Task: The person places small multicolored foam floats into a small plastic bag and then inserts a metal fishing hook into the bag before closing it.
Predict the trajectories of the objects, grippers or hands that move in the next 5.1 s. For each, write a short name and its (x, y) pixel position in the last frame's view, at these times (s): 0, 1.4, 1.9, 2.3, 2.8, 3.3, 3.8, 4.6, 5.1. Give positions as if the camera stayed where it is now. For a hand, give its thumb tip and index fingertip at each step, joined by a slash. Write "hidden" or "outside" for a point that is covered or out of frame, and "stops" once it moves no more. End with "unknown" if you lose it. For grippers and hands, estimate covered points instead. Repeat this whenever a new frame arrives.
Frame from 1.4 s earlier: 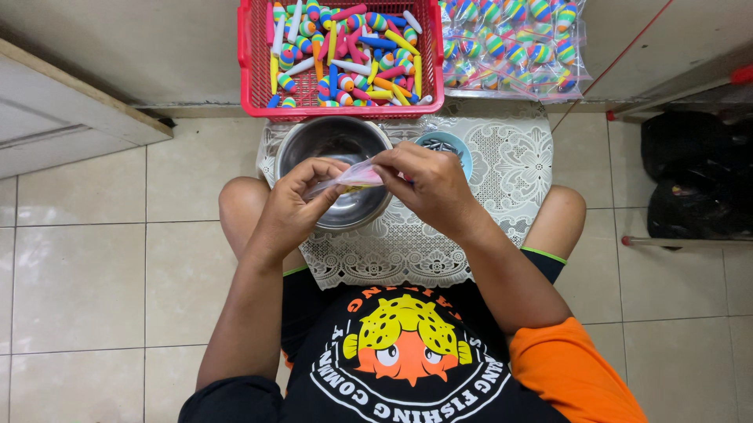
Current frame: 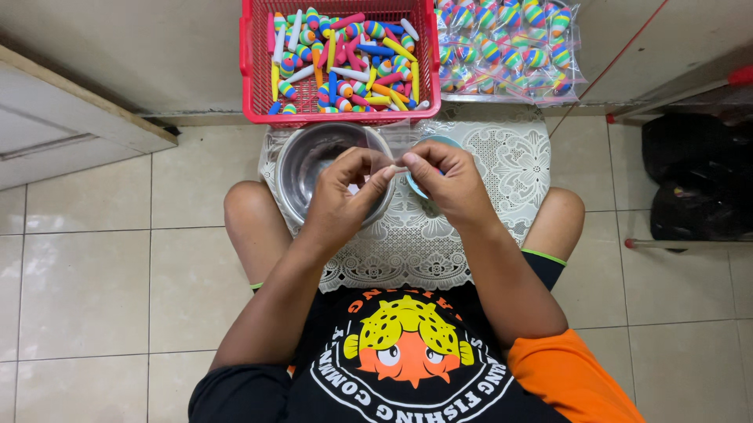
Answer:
small clear zip bag: (388, 150) (404, 176) (406, 188) (405, 190) (409, 202) (414, 202) (405, 196) (409, 205) (408, 219)
left hand: (395, 171)/(394, 166) (401, 182)/(396, 172) (390, 187)/(405, 182) (383, 188)/(377, 153) (431, 234)/(424, 170) (429, 216)/(428, 188) (412, 199)/(412, 170) (417, 217)/(420, 191) (411, 202)/(420, 215)
right hand: (407, 156)/(401, 162) (427, 177)/(420, 160) (428, 182)/(423, 185) (433, 176)/(428, 190) (419, 189)/(442, 222) (444, 174)/(427, 208) (418, 200)/(422, 189) (412, 209)/(423, 205) (414, 225)/(414, 223)

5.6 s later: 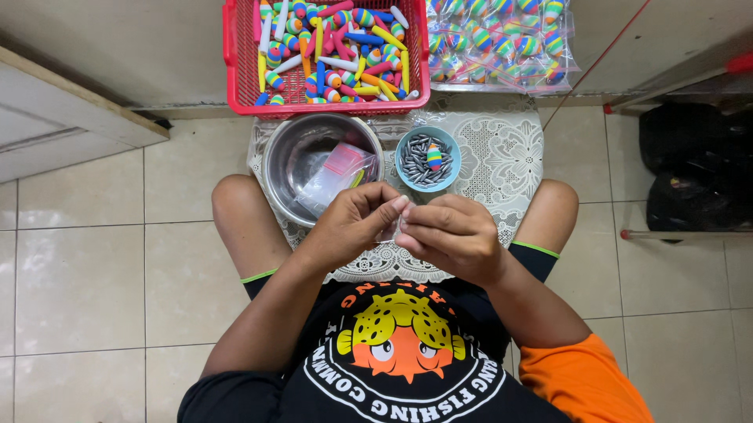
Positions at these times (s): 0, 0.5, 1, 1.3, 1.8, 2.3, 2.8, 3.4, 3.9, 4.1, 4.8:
small clear zip bag: (397, 219) (400, 200) (403, 201) (406, 197) (403, 197) (400, 178) (409, 178) (413, 180) (421, 178) (407, 170) (388, 168)
left hand: (407, 201)/(409, 215) (405, 191)/(405, 189) (402, 191)/(406, 193) (402, 191)/(400, 189) (398, 191)/(388, 178) (371, 173)/(365, 157) (387, 186)/(390, 181) (419, 200)/(420, 140) (428, 183)/(431, 153) (419, 181)/(416, 148) (414, 193)/(403, 137)
right hand: (399, 232)/(400, 233) (400, 212)/(403, 201) (407, 208)/(409, 209) (399, 208)/(407, 206) (415, 206)/(411, 210) (425, 193)/(420, 193) (436, 185)/(429, 180) (428, 191)/(417, 171) (434, 191)/(425, 170) (487, 164)/(472, 158) (426, 164)/(432, 145)

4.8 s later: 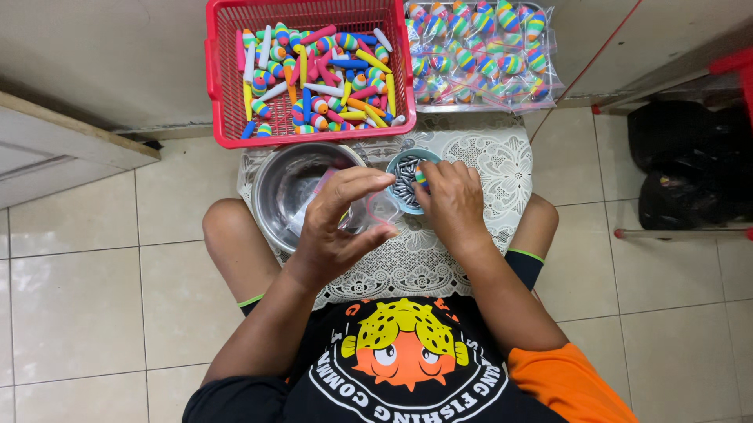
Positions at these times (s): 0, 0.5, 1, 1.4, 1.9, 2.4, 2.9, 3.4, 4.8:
small clear zip bag: (375, 209) (378, 189) (371, 194) (398, 189) (395, 183) (393, 184) (387, 186) (398, 180) (398, 179)
rainbow-striped foam float: (421, 176) (439, 174) (393, 188) (388, 187) (382, 184) (373, 181) (364, 182) (374, 189) (398, 192)
left hand: (402, 232)/(389, 178) (402, 199)/(385, 158) (402, 201)/(391, 160) (412, 204)/(409, 167) (395, 195)/(391, 172) (394, 194)/(385, 161) (381, 189)/(376, 173) (377, 182)/(371, 177) (392, 200)/(390, 169)
right hand: (416, 185)/(421, 166) (439, 187)/(456, 161) (403, 197)/(417, 181) (399, 201)/(401, 195) (410, 196)/(405, 181) (409, 199)/(396, 196) (405, 196)/(399, 197) (400, 198)/(406, 177) (409, 184)/(405, 179)

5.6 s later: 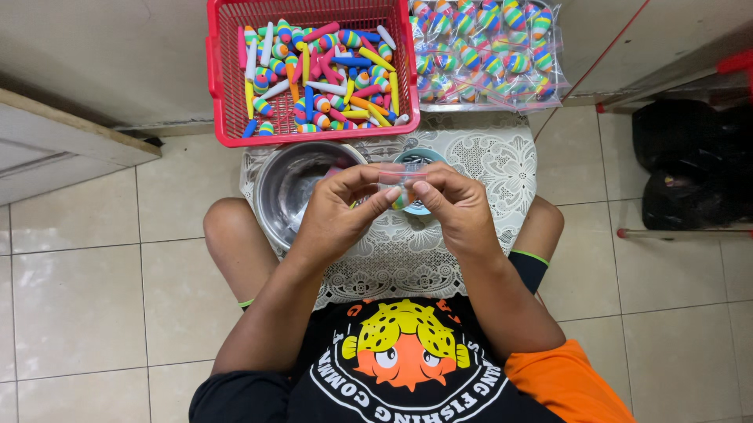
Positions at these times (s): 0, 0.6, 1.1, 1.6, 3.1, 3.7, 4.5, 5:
small clear zip bag: (400, 187) (400, 193) (401, 197) (406, 205) (413, 215) (422, 229) (515, 83) (534, 87)
left hand: (401, 191)/(402, 182) (398, 186)/(399, 183) (404, 190)/(401, 188) (406, 192)/(403, 195) (409, 213)/(407, 212) (429, 230)/(430, 217) (381, 199)/(380, 187) (377, 194)/(377, 184)
right hand: (417, 184)/(409, 183) (417, 186)/(409, 184) (409, 190)/(406, 184) (404, 197)/(407, 197) (407, 227)/(408, 207) (428, 232)/(414, 226) (533, 60)/(527, 44) (459, 56)/(459, 33)

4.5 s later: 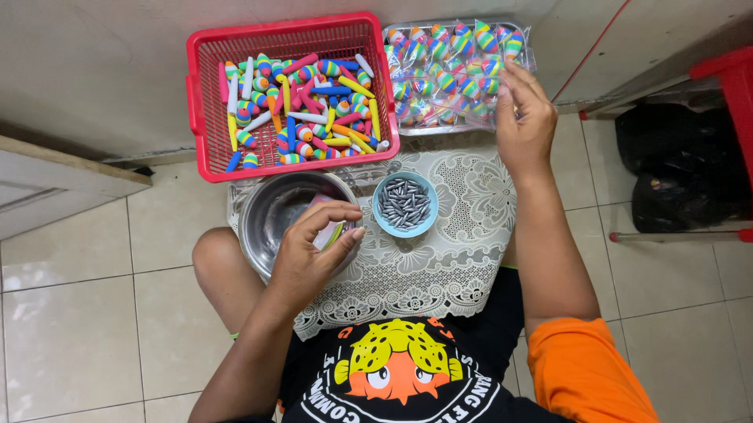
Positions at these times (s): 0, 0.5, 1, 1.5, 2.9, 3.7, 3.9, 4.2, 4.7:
pink and yellow pack of small plastic bags: (328, 227) (328, 227) (328, 227) (318, 238) (308, 240) (307, 239) (305, 241) (301, 243) (293, 256)
small clear zip bag: (489, 108) (508, 113) stops
left hand: (362, 231)/(361, 219) (359, 227)/(358, 216) (358, 229)/(357, 219) (319, 230)/(315, 217) (309, 230)/(305, 230) (305, 225)/(301, 226) (304, 227)/(301, 228) (304, 227)/(300, 226) (344, 265)/(314, 204)
right hand: (505, 87)/(498, 71) (434, 85)/(433, 63) (415, 110)/(423, 85) (458, 135)/(465, 116) (319, 222)/(321, 226) (318, 236)/(319, 231) (325, 232)/(329, 230) (325, 231)/(332, 228) (336, 209)/(338, 215)

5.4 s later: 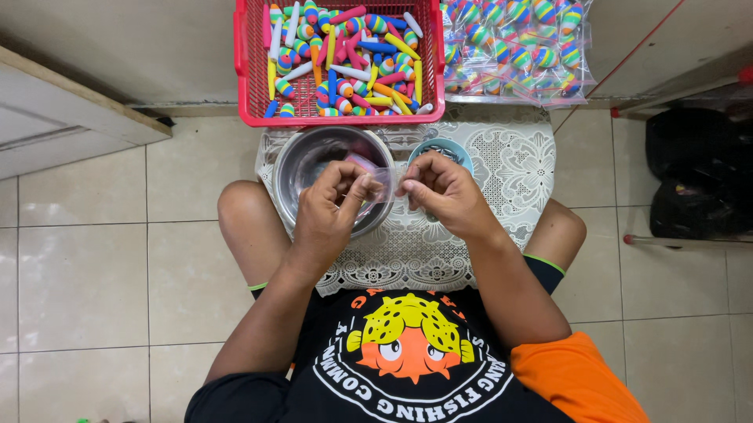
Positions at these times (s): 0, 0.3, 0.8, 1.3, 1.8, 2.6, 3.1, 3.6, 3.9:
small clear zip bag: (385, 183) (386, 184) (397, 193) (395, 197) (395, 202) (395, 189) (382, 198) (365, 179) (363, 188)
left hand: (370, 177)/(370, 181) (373, 184)/(374, 181) (416, 226)/(402, 158) (416, 204)/(408, 173) (413, 209)/(413, 179) (383, 195)/(356, 147) (402, 211)/(397, 174) (373, 194)/(355, 164) (382, 201)/(368, 175)
right hand: (404, 184)/(404, 178) (409, 181)/(408, 179) (408, 181)/(418, 207) (444, 182)/(428, 176) (403, 205)/(408, 196) (414, 204)/(405, 201) (394, 209)/(383, 200) (381, 114)/(373, 106) (296, 92)/(286, 86)

